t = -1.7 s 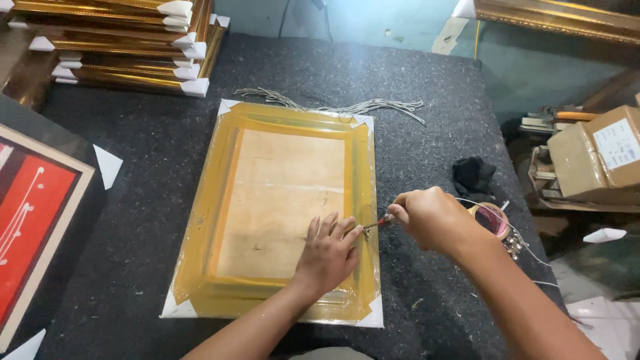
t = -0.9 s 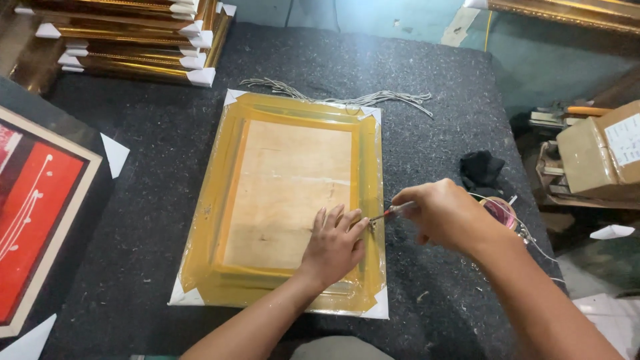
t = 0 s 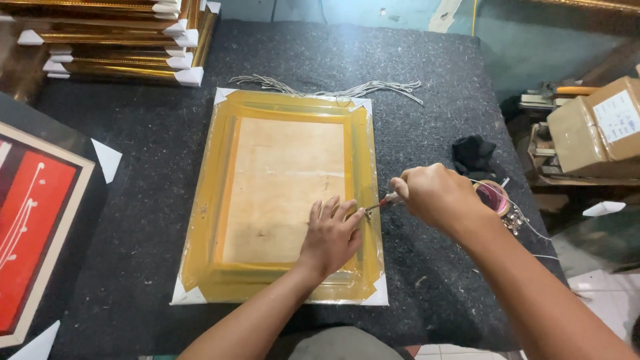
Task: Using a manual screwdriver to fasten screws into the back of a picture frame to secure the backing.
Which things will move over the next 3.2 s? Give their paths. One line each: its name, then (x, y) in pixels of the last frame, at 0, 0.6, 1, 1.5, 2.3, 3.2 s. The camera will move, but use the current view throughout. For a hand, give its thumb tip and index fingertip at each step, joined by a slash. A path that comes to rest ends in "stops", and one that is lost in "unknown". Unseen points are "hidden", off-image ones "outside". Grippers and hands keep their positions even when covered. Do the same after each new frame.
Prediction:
right hand: (398, 182)/(403, 189) (396, 189)/(393, 191) (413, 210)/(397, 187) (385, 186)/(382, 181) (395, 198)/(379, 193) (410, 201)/(389, 201)

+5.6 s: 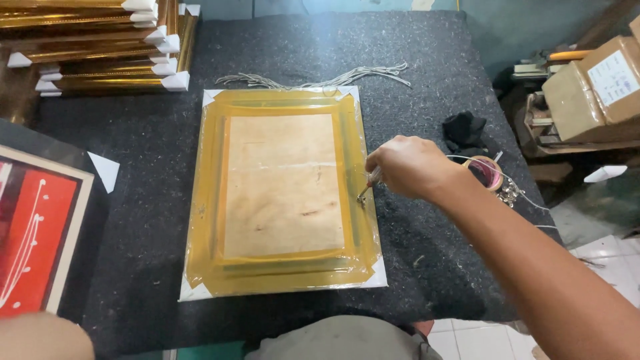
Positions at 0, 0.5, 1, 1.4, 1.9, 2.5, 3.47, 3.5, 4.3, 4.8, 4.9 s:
right hand: (382, 177)/(372, 171) (380, 177)/(367, 170) (380, 176)/(367, 170) (379, 174)/(364, 169) (376, 176)/(363, 170) (377, 175)/(362, 169) (384, 176)/(378, 175) (380, 176)/(377, 176) (382, 182)/(373, 181) (405, 185)/(376, 179) (393, 181)/(372, 182)

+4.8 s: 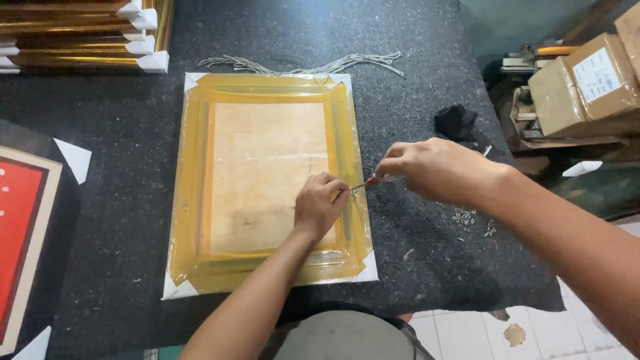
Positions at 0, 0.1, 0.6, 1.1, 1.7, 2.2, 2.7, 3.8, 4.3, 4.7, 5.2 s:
right hand: (411, 181)/(381, 174) (399, 177)/(377, 178) (387, 172)/(384, 158) (379, 163)/(383, 173) (376, 165)/(376, 167) (382, 178)/(372, 183) (391, 182)/(373, 163) (375, 174)/(371, 175) (399, 181)/(373, 177) (363, 168)/(368, 172) (383, 182)/(366, 181)

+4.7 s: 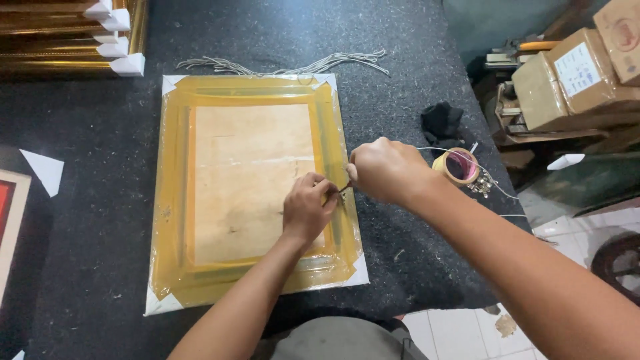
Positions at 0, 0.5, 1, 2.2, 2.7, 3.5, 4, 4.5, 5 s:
right hand: (350, 168)/(355, 172) (370, 183)/(353, 181) (369, 172)/(364, 162) (352, 170)/(362, 184) (370, 181)/(356, 184) (385, 195)/(356, 184) (373, 188)/(360, 177) (354, 169)/(378, 177) (380, 185)/(356, 183)

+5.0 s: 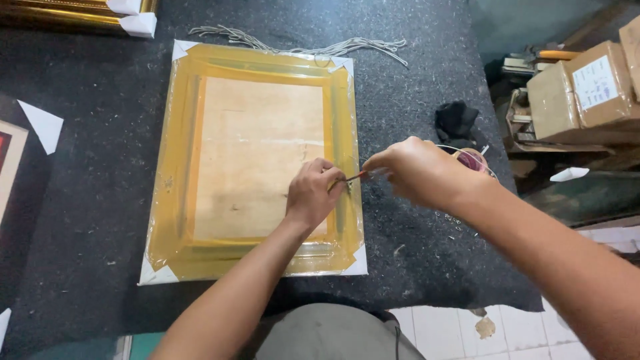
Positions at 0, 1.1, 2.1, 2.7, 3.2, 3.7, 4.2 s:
right hand: (394, 178)/(369, 174) (374, 164)/(385, 159) (388, 177)/(370, 179) (401, 175)/(370, 160) (375, 156)/(381, 156) (382, 179)/(368, 175) (391, 174)/(367, 171)

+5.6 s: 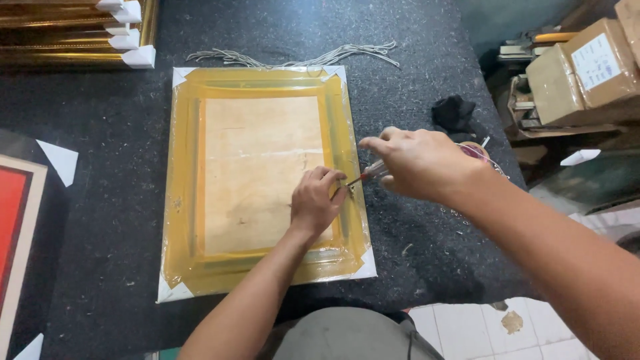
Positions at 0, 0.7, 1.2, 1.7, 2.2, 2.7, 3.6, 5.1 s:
screwdriver with clear and red handle: (369, 173) (369, 177) (367, 170) (365, 175) (367, 178) (369, 178) (365, 178) (409, 178)
right hand: (384, 177)/(371, 151) (385, 176)/(374, 161) (373, 158)/(380, 167) (373, 168)/(373, 173) (390, 176)/(374, 167) (383, 177)/(382, 163) (385, 176)/(366, 176) (418, 187)/(420, 194)

